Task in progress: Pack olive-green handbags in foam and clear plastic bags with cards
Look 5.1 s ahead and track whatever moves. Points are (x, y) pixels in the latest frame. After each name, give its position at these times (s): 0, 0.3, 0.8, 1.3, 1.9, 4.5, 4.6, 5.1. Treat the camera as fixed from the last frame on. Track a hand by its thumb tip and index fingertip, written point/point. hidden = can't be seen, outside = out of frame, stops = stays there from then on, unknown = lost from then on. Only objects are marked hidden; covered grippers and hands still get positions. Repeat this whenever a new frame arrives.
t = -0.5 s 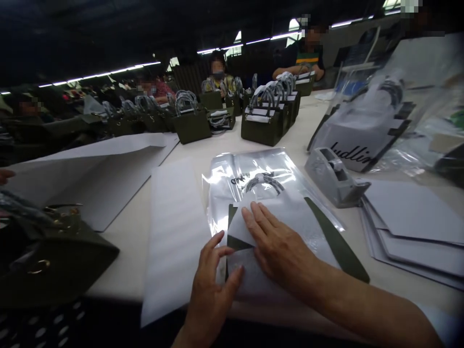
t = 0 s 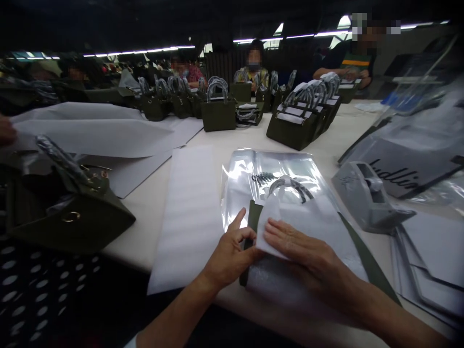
olive-green handbag wrapped in white foam: (308, 246) (299, 242) (300, 244) (309, 253) (304, 250) (307, 251) (296, 248) (289, 244)
left hand: (267, 249)/(260, 248) (257, 246)/(255, 245) (244, 238)/(242, 219) (247, 285)/(267, 266) (252, 284)/(268, 263) (265, 285)/(276, 274) (262, 286)/(271, 272) (265, 287)/(265, 254)
right hand: (287, 257)/(265, 237) (289, 264)/(258, 252) (290, 312)/(260, 263) (387, 256)/(376, 251) (354, 326)/(367, 323) (414, 240)/(395, 238) (374, 267)/(349, 266) (280, 264)/(276, 277)

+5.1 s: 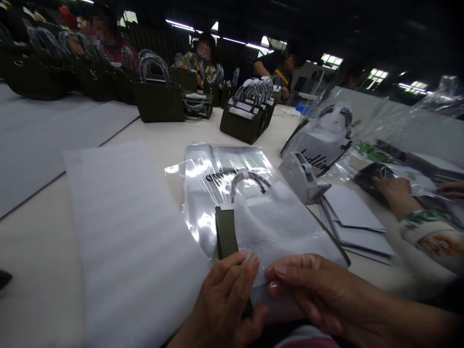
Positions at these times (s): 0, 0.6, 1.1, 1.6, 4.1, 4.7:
olive-green handbag wrapped in white foam: (276, 242) (273, 235) (274, 238) (274, 240) (392, 196) (392, 196)
left hand: (261, 302)/(258, 264) (257, 294)/(268, 264) (260, 290)/(272, 266) (269, 289)/(274, 264) (262, 259)/(259, 239) (245, 238)/(250, 237)
right hand: (273, 267)/(269, 283) (271, 262)/(270, 293) (285, 272)/(282, 276) (341, 322)/(326, 326) (322, 221)/(313, 205) (281, 238)/(274, 231)

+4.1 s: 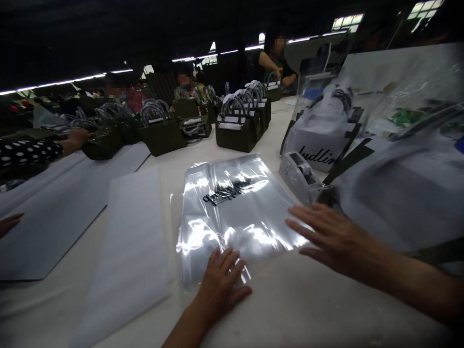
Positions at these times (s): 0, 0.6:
left hand: (247, 283)/(244, 261) (230, 261)/(236, 259)
right hand: (307, 239)/(292, 221) (272, 258)/(264, 250)

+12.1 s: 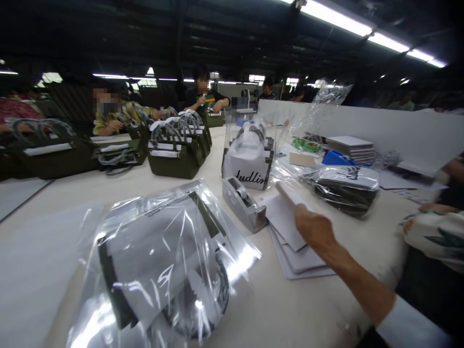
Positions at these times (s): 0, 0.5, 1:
clear plastic bag with black logo: (163, 266) (163, 266) (167, 276)
white card with brown back: (289, 215) (274, 263) outside

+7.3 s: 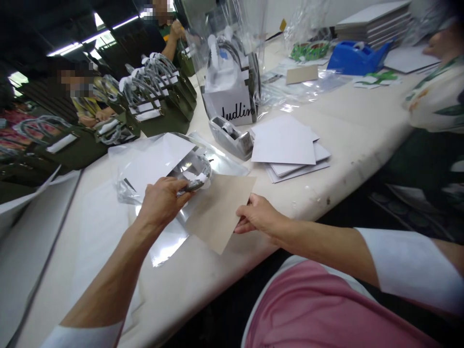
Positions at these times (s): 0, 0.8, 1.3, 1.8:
clear plastic bag with black logo: hidden (175, 176) (168, 171) (163, 167)
white card with brown back: (219, 208) (205, 195) (201, 194) hidden
right hand: (239, 214)/(238, 205) (209, 200)/(216, 193) (197, 185)/(200, 190) (187, 179)/(188, 181)

